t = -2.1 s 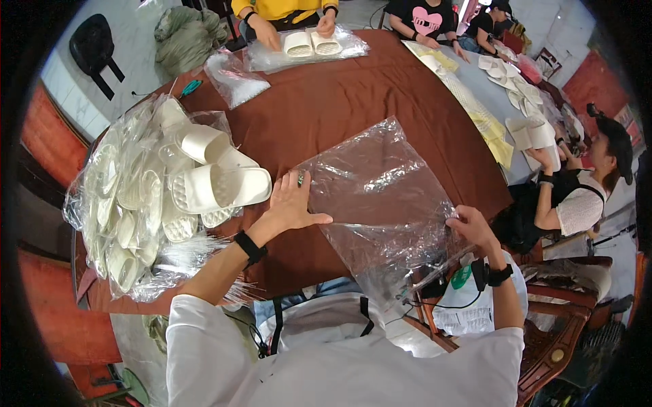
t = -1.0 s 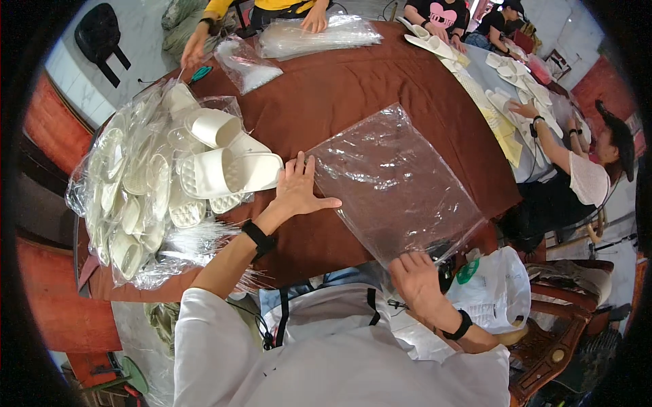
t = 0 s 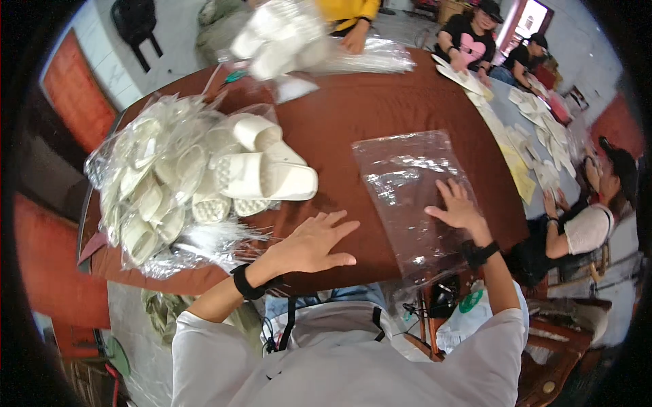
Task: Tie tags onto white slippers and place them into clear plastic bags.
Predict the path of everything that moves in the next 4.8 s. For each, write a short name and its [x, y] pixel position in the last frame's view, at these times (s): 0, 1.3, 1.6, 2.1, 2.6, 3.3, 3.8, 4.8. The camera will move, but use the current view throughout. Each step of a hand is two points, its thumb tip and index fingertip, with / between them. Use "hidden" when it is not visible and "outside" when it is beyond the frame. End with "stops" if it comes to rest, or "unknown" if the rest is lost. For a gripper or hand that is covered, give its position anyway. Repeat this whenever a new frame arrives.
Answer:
clear plastic bag: [416, 203] [419, 189] stops
white slipper: [265, 178] [257, 215] [265, 228] [298, 256] [300, 260] [302, 256] [323, 254] [478, 178]
white slipper: [265, 138] [278, 148] [288, 155] [346, 220] [352, 228] [345, 224] [360, 220] [502, 177]
left hand: [354, 263]/[355, 221] [238, 216]/[227, 199] [253, 226]/[239, 205] [296, 250]/[289, 225] [295, 249]/[293, 226] [299, 246]/[295, 221] [301, 254]/[300, 226] [229, 261]/[224, 246]
right hand: [427, 212]/[440, 181] [304, 181]/[308, 149] [324, 182]/[322, 156] [382, 262]/[384, 230] [326, 273]/[335, 266] [337, 255]/[348, 244] [341, 245]/[350, 239] [481, 173]/[484, 166]

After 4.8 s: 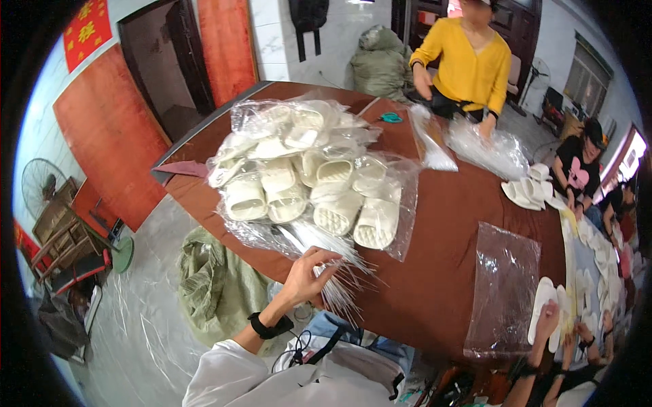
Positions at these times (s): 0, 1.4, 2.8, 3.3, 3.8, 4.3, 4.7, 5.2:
clear plastic bag: [285, 122] [357, 117] [421, 279] [422, 267] [435, 243] [457, 205] [479, 165] [520, 228]
white slipper: hidden hidden [404, 253] [400, 243] [413, 224] [417, 222] [411, 229] [411, 229]
white slipper: hidden hidden [419, 290] [423, 285] [452, 248] [454, 247] [448, 244] [448, 244]
left hand: [335, 269]/[339, 256] [329, 92]/[336, 85] [446, 216]/[441, 208] [440, 192]/[437, 197] [418, 152]/[418, 157] [416, 104]/[416, 110] [416, 47]/[422, 48] [480, 74]/[476, 74]
right hand: [546, 306]/[551, 301] [426, 316]/[426, 311] [460, 265]/[457, 251] [466, 284]/[466, 284] [505, 244]/[505, 242] [542, 191]/[538, 188] [580, 195]/[577, 179] [613, 283]/[613, 269]

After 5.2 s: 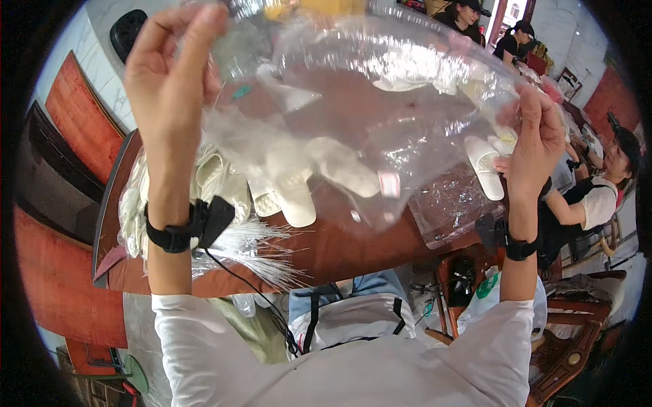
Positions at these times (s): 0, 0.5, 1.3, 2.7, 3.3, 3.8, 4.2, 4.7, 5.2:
clear plastic bag: [362, 107] [368, 225] [414, 208] [434, 174] stops
white slipper: [290, 183] [290, 183] [290, 183] [290, 183] [290, 183] [305, 200] [313, 233] stops
white slipper: [341, 168] [341, 168] [341, 168] [341, 168] [341, 168] [348, 177] [361, 217] stops
thin plastic tag tie: hidden hidden hidden [322, 187] [322, 187] [322, 187] [322, 187] [322, 187] [354, 248]
left hand: [200, 15]/[206, 17] [291, 152]/[287, 161] [346, 184]/[350, 187] [422, 220]/[410, 180] [312, 230]/[296, 201] [309, 232]/[304, 217] [321, 284]/[315, 263] [331, 271]/[327, 250] [349, 261]/[348, 241]
right hand: [527, 94]/[518, 82] [448, 181]/[433, 178] [477, 211]/[474, 218] [468, 194]/[473, 178] [385, 216]/[386, 193] [378, 213]/[370, 193] [399, 264]/[389, 243] [388, 244]/[390, 232] [383, 238]/[386, 233]

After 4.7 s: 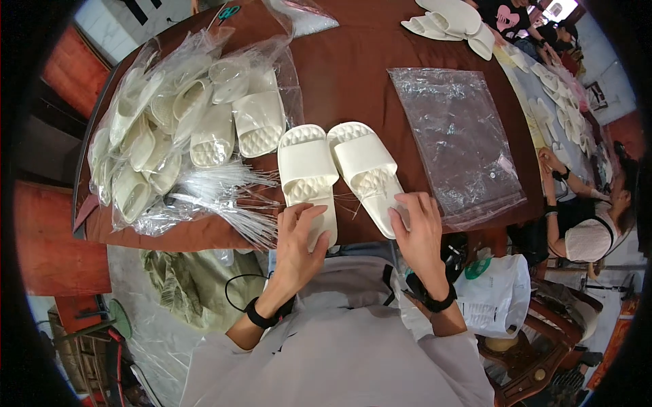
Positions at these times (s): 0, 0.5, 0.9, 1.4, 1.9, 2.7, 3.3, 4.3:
white slipper: [309, 181] [309, 179] [309, 179] [309, 179] [309, 179] [309, 179] [310, 184] [525, 156]
thin plastic tag tie: [349, 203] [355, 208] [381, 212] [379, 212] [378, 217] [378, 213] hidden hidden
left hand: [324, 234]/[323, 209] [347, 226]/[351, 202] [369, 213]/[375, 207] [369, 216]/[369, 211] [365, 220]/[368, 215] [368, 219]/[372, 208] [299, 203]/[280, 174] [444, 245]/[462, 208]
right hand: [396, 211]/[402, 199] [391, 202]/[396, 197] [389, 218]/[394, 213] [387, 221]/[393, 216] [386, 223]/[389, 218] [384, 219]/[391, 215] [336, 187]/[351, 182] [546, 157]/[548, 176]

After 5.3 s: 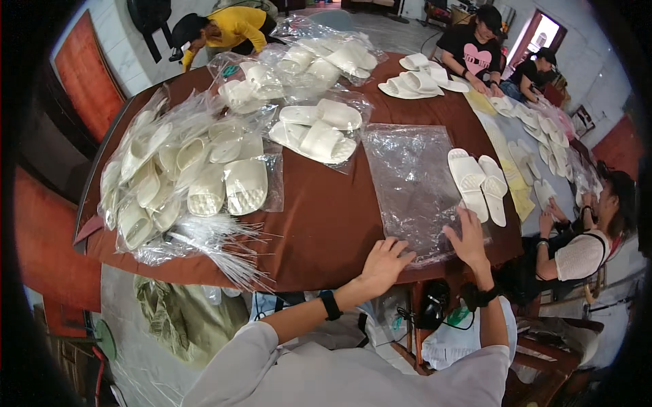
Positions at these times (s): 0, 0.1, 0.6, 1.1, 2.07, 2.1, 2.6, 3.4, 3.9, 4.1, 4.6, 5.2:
clear plastic bag: [416, 191] [416, 190] [408, 189] [415, 211] stops
clear plastic bag: [209, 151] [209, 151] [209, 151] [209, 158] [279, 203] [282, 206] [307, 219] [269, 190] [226, 161] [222, 122] [58, 181] [162, 280]
white slipper: hidden hidden [191, 161] [193, 161] [261, 217] [267, 219] [295, 239] [259, 208] [213, 189] [219, 184] [242, 158] [242, 158]
white slipper: hidden hidden [222, 140] [218, 142] [259, 179] [263, 182] [290, 198] [270, 176] [249, 169] [274, 180] [293, 208] [275, 214]
left hand: [401, 266]/[414, 252] [396, 261]/[410, 251] [375, 271]/[389, 244] [199, 185]/[180, 159] [311, 290]/[307, 249] [315, 299]/[313, 256] [268, 202]/[252, 178] [227, 117]/[231, 117] [179, 76]/[183, 69] [142, 49]/[147, 38] unknown
right hand: [450, 227]/[462, 207] [453, 226]/[464, 208] [446, 214]/[454, 200] [302, 232]/[301, 216] [329, 244]/[318, 228] [337, 247]/[323, 233] [355, 264]/[356, 239] [338, 222]/[333, 215] [346, 212]/[351, 199] [341, 213]/[349, 199] [295, 223]/[310, 193] [313, 252]/[307, 225]

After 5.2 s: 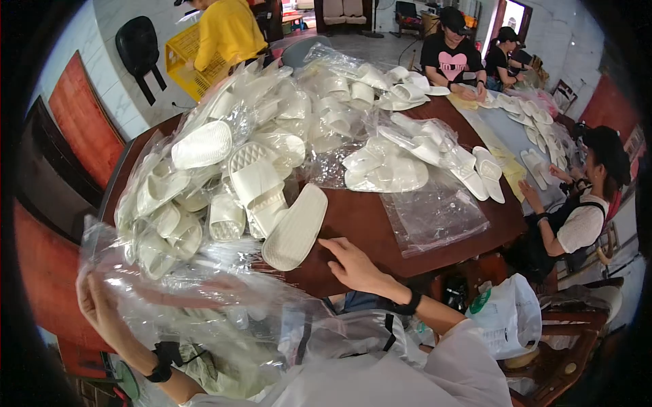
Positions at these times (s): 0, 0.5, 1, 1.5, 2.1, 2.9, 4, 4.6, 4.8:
clear plastic bag: [194, 305] [293, 276] [302, 281] [307, 282] [324, 267] [345, 259] [399, 225] [428, 187] [427, 190]
bagged pair of white slippers: [420, 140] [421, 138] [416, 137] [357, 117] [336, 136] stops
left hand: [90, 275]/[91, 265] [273, 231]/[275, 216] [286, 247]/[282, 229] [282, 249]/[279, 232] [314, 247]/[313, 225] [284, 228]/[284, 229] [322, 197]/[319, 200] [395, 206]/[384, 210] [404, 213]/[390, 209]
right hand: [334, 260]/[324, 235] [434, 167]/[436, 140] [423, 153]/[422, 144] [375, 108]/[377, 106] [359, 206]/[354, 204] [414, 225]/[407, 218] [462, 240]/[459, 244] [468, 181]/[468, 187] [464, 184]/[469, 183]

